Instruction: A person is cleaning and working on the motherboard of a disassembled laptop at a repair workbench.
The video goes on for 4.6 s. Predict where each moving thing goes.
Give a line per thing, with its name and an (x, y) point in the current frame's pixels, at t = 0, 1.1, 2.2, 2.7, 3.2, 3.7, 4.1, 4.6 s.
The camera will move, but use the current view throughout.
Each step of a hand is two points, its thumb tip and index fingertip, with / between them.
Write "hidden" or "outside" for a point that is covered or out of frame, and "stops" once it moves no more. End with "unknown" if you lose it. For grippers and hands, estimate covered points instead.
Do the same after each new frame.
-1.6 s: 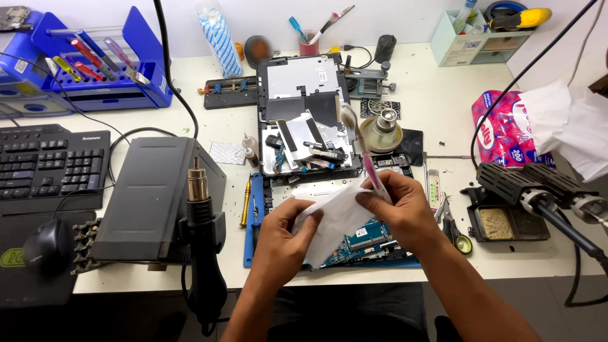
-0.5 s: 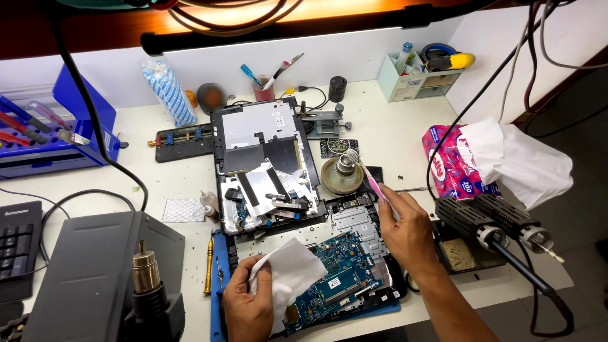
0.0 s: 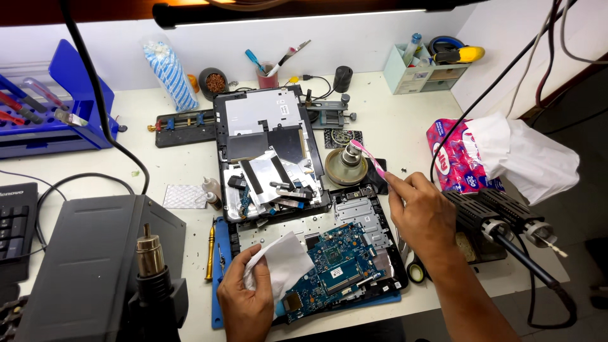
pink toothbrush: (380, 171) (332, 281) (340, 258) (346, 254) (330, 281) (332, 275) (333, 285) (352, 264)
white tissue sheet: (281, 264) (254, 276) (294, 310) (295, 267) (292, 280) (293, 278) (292, 280) (302, 266)
left hand: (260, 263)/(260, 249) (237, 279)/(238, 271) (296, 313)/(299, 291) (281, 273)/(272, 256) (282, 287)/(278, 274) (296, 295)/(288, 280) (296, 297)/(290, 281) (296, 281)/(297, 267)
right hand: (391, 190)/(385, 173) (359, 289)/(342, 280) (370, 265)/(350, 255) (370, 271)/(355, 255) (354, 294)/(342, 280) (353, 292)/(340, 272) (358, 302)/(341, 284) (374, 286)/(362, 266)

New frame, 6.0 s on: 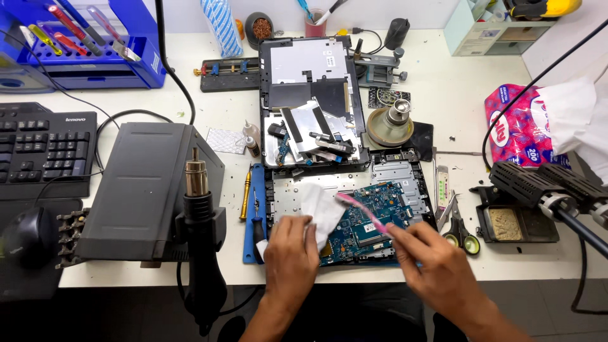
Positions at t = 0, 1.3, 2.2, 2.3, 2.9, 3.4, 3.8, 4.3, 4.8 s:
pink toothbrush: (376, 222) (347, 240) (376, 230) (376, 230) (389, 222) (363, 240) (365, 239) (364, 228) (360, 234)
white tissue sheet: (320, 213) (318, 223) (340, 215) (338, 216) (339, 215) (332, 226) (330, 229) (320, 220) (327, 225)
left hand: (314, 228)/(312, 222) (318, 243)/(318, 235) (337, 232)/(338, 222) (335, 232)/(338, 221) (336, 230)/(335, 219) (322, 247)/(322, 237) (319, 242)/(317, 240) (312, 235)/(310, 228) (316, 243)/(316, 238)
right hand: (394, 246)/(386, 224) (372, 256)/(358, 241) (393, 252)/(380, 229) (397, 252)/(383, 230) (409, 246)/(397, 224) (388, 259)/(376, 241) (393, 255)/(376, 238) (386, 247)/(374, 228) (380, 248)/(369, 234)

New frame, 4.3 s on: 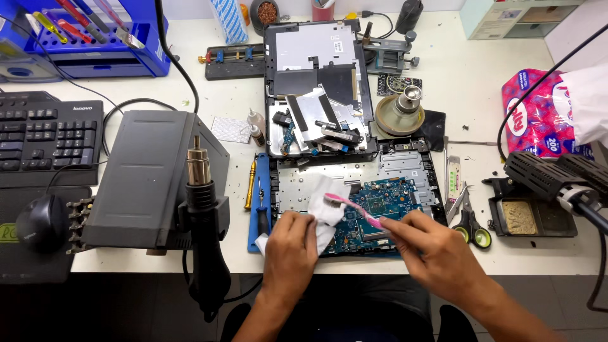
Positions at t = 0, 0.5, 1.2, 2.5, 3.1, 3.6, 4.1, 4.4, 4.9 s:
pink toothbrush: (370, 219) (365, 225) (357, 223) (381, 213) (366, 229) (422, 178) (408, 194) (388, 220) (438, 196)
white tissue sheet: (324, 211) (331, 216) (331, 211) (337, 200) (336, 209) (335, 170) (333, 176) (359, 203) (374, 197)
left hand: (316, 226)/(314, 219) (320, 234)/(320, 228) (319, 230)/(320, 223) (328, 224)/(329, 209) (324, 231)/(327, 213) (310, 198)/(311, 190) (311, 192)/(315, 192) (346, 219)/(344, 215) (356, 210)/(356, 204)
right hand: (392, 239)/(379, 220) (385, 239)/(375, 225) (378, 240)/(365, 223) (402, 233)/(388, 214) (388, 247)/(372, 230) (434, 205)/(425, 186) (423, 210)/(411, 200) (406, 240)/(397, 218) (458, 222)/(445, 197)

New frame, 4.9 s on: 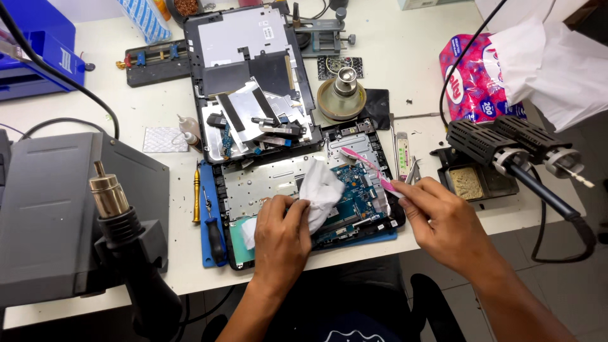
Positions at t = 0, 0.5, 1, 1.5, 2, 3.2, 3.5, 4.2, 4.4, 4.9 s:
pink toothbrush: (384, 181) (379, 203) (332, 231) (306, 187) (324, 200) (386, 141) (393, 150) (403, 155) (408, 152) (397, 151)
white tissue sheet: (320, 193) (337, 202) (328, 229) (319, 217) (331, 211) (410, 153) (415, 158) stops
blue laptop motherboard: (350, 201) (350, 201) (350, 201) (350, 201) (350, 201) (350, 201) (350, 201) (338, 203) (342, 198) (361, 165)
left hand: (305, 208)/(305, 203) (317, 213)/(318, 208) (320, 233)/(320, 228) (322, 237)/(312, 203) (328, 207)/(328, 211) (327, 244)/(312, 201) (326, 248)/(312, 195) (321, 249)/(314, 189) (324, 249)/(314, 183) (336, 232)/(294, 156)
right hand: (405, 204)/(391, 181) (400, 221)/(386, 197) (336, 261)/(330, 199) (324, 213)/(320, 196) (326, 228)/(333, 203) (400, 184)/(396, 156) (398, 184)/(400, 159) (400, 182)/(404, 166) (404, 181)/(403, 168) (363, 198)/(352, 195)

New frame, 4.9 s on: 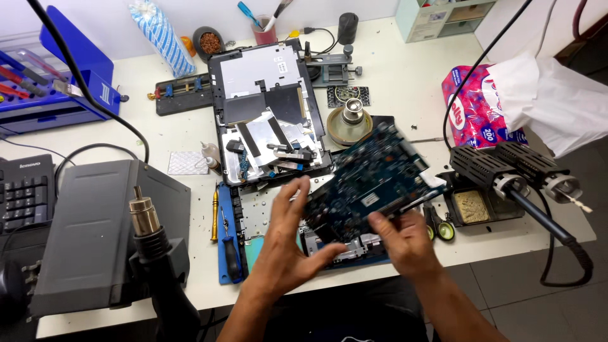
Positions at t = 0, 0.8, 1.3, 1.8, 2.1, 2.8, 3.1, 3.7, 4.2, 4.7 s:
white tissue sheet: (432, 182) (432, 182) (432, 182) (432, 182) (432, 182) (432, 182) (408, 173) (372, 208) (325, 201) (316, 208)
blue laptop motherboard: (369, 185) (321, 228) (311, 223) (310, 225) (308, 225) (315, 221) (314, 221) (305, 224) stops
left hand: (345, 248)/(306, 178) (274, 248)/(298, 212) (247, 226)/(276, 207) (245, 214)/(277, 202) (269, 223)/(261, 208) (279, 220)/(262, 205) (279, 222)/(261, 204) (337, 238)/(322, 196) (319, 247)/(295, 219) (322, 247)/(291, 216)
right hand: (371, 216)/(361, 213) (346, 238)/(334, 218) (374, 219)/(382, 189) (355, 220)/(363, 196) (352, 222)/(365, 207) (378, 202)/(393, 179) (409, 182)/(411, 165) (386, 206)/(377, 198) (335, 201)/(326, 194) (327, 207)/(319, 206)

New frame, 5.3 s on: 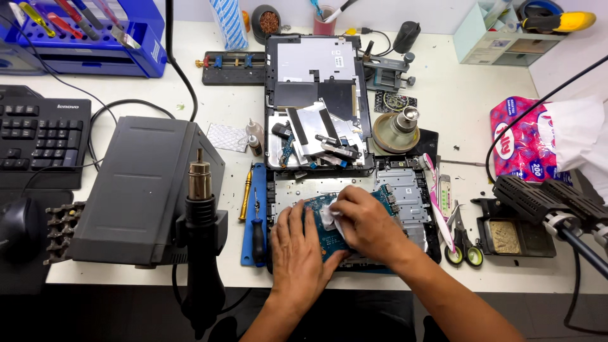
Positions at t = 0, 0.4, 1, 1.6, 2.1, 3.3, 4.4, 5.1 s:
white tissue sheet: (331, 217) (316, 210) (307, 210) (375, 241) (481, 217) hidden (450, 206) (450, 206)
blue laptop motherboard: (333, 226) (333, 226) (333, 226) (348, 226) (371, 219) (363, 210) (351, 226) (349, 226)
left hand: (344, 249)/(309, 208) (347, 248)/(302, 208) (341, 254)/(297, 205) (347, 262)/(334, 202) (352, 258)/(347, 211) (301, 215)/(345, 219) (319, 228)/(300, 202) (321, 225)/(297, 204)
right hand: (337, 215)/(331, 211) (317, 204)/(315, 201) (313, 211)/(307, 210) (373, 230)/(370, 223) (491, 213)/(491, 208) (409, 197)/(414, 175) (397, 223)/(401, 219) (391, 218)/(399, 213)

